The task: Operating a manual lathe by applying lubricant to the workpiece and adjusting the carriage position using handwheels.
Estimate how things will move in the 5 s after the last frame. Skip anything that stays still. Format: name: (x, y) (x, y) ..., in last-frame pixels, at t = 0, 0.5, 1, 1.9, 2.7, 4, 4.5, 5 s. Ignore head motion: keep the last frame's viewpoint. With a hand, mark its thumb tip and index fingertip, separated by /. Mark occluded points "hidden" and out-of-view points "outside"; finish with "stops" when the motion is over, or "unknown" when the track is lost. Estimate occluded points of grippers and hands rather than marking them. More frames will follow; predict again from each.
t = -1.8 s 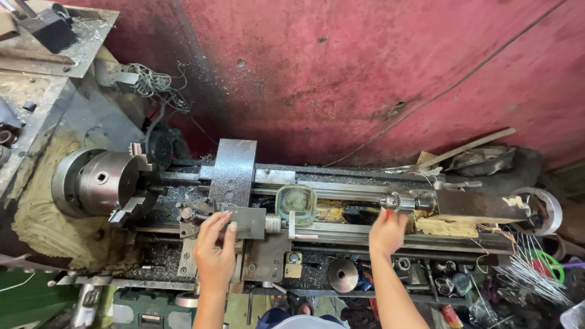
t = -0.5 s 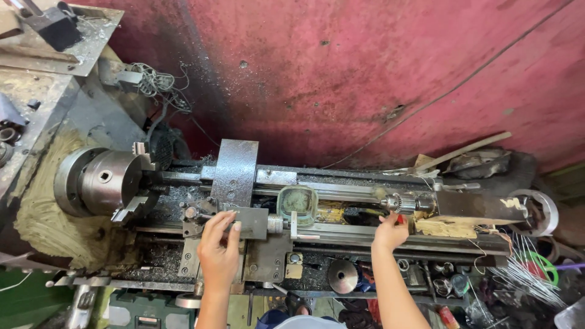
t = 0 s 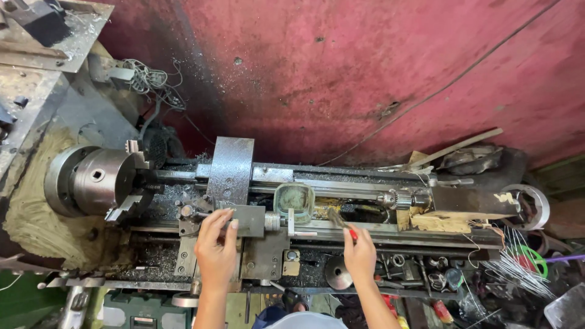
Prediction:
paintbrush with red-tipped wooden handle: (343, 225) (353, 212) (346, 214) (363, 212) (353, 214) (378, 217) (342, 216) (349, 212)
right hand: (346, 231)/(348, 225) (361, 210)/(359, 210) (346, 211)/(343, 211) (371, 212)/(369, 213) (352, 223)/(357, 217) (376, 221)/(381, 219) (343, 214)/(340, 214) (356, 212)/(354, 213)

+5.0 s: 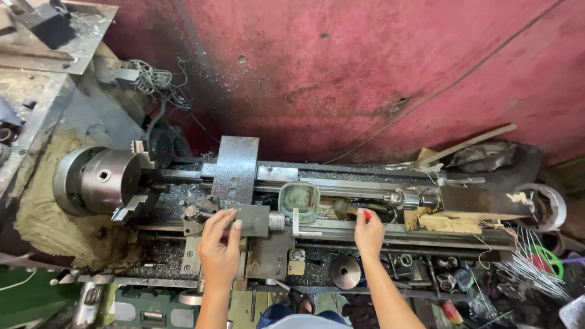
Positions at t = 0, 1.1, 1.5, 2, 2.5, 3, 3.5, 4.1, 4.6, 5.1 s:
paintbrush with red-tipped wooden handle: (355, 211) (358, 184) (354, 189) (352, 192) (364, 212) (350, 214) (359, 229) (343, 233) (336, 240) (328, 238)
right hand: (362, 211)/(360, 212) (363, 186)/(361, 185) (364, 189)/(361, 191) (362, 196)/(360, 196) (376, 216)/(372, 216) (360, 208)/(358, 214) (370, 233)/(367, 233) (354, 233)/(352, 231) (346, 238)/(341, 239) (337, 235)/(333, 236)

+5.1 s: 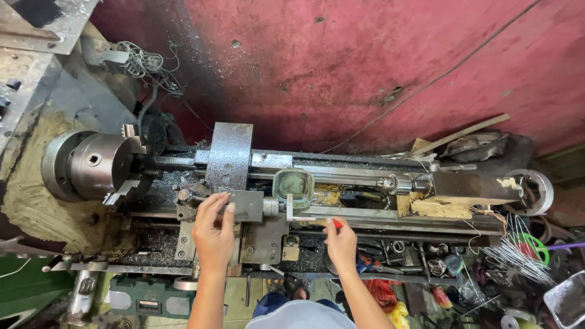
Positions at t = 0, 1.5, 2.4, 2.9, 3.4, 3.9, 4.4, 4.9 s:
paintbrush with red-tipped wooden handle: (321, 222) (326, 228) (320, 233) (316, 239) (319, 242) (318, 241) (303, 253) (281, 257)
right hand: (330, 219)/(325, 221) (340, 229)/(337, 228) (331, 235)/(327, 232) (326, 240)/(322, 237) (331, 242)/(326, 240) (329, 241)/(325, 240) (312, 258)/(310, 251) (274, 264)/(276, 256)

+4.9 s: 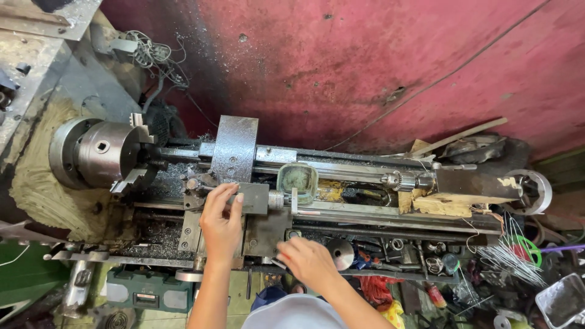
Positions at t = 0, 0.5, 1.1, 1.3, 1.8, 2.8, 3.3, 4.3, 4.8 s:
paintbrush with red-tipped wooden handle: (285, 249) (275, 245) (275, 208) (259, 217) (251, 217) (331, 190) (308, 203) stops
left hand: (239, 197)/(239, 186) (239, 197)/(239, 187) (239, 197)/(239, 187) (239, 193)/(237, 186) (239, 193)/(238, 185) (240, 198)/(238, 186) (239, 197)/(238, 186) (116, 200)/(117, 206) (119, 181)/(137, 190)
right hand: (279, 256)/(281, 248) (276, 251)/(278, 243) (279, 224)/(278, 213) (259, 228)/(259, 222) (257, 235)/(257, 228) (342, 196)/(340, 191) (317, 218)/(318, 206) (325, 221)/(333, 208) (317, 214)/(319, 209)

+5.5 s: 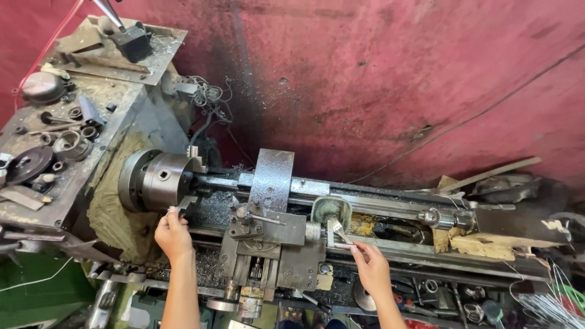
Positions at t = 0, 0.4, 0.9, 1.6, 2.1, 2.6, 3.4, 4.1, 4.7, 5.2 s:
left hand: (171, 210)/(183, 222) (178, 206)/(186, 217) (177, 207)/(186, 215) (177, 210)/(183, 215) (178, 210)/(182, 213) (176, 208)/(181, 212) (177, 202)/(184, 212) (187, 153)/(187, 177) (171, 230)/(181, 236) (175, 221)/(188, 231)

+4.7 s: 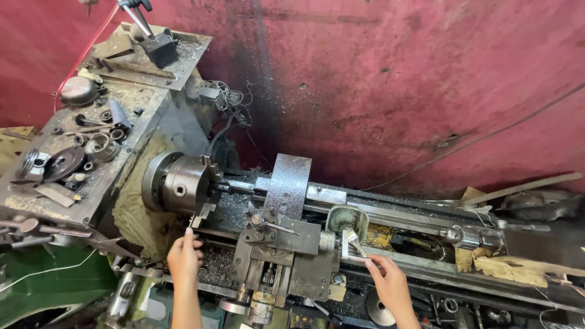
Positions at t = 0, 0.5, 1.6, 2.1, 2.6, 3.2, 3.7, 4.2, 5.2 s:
left hand: (188, 230)/(198, 236) (193, 221)/(205, 231) (196, 171)/(196, 191) (202, 172)/(193, 186) (202, 171)/(192, 186) (193, 221)/(206, 222) stops
right hand: (368, 261)/(367, 259) (368, 261)/(366, 258) (367, 261)/(365, 257) (367, 256)/(366, 251) (368, 256)/(367, 251) (363, 257)/(363, 247) (364, 238)/(363, 233) stops

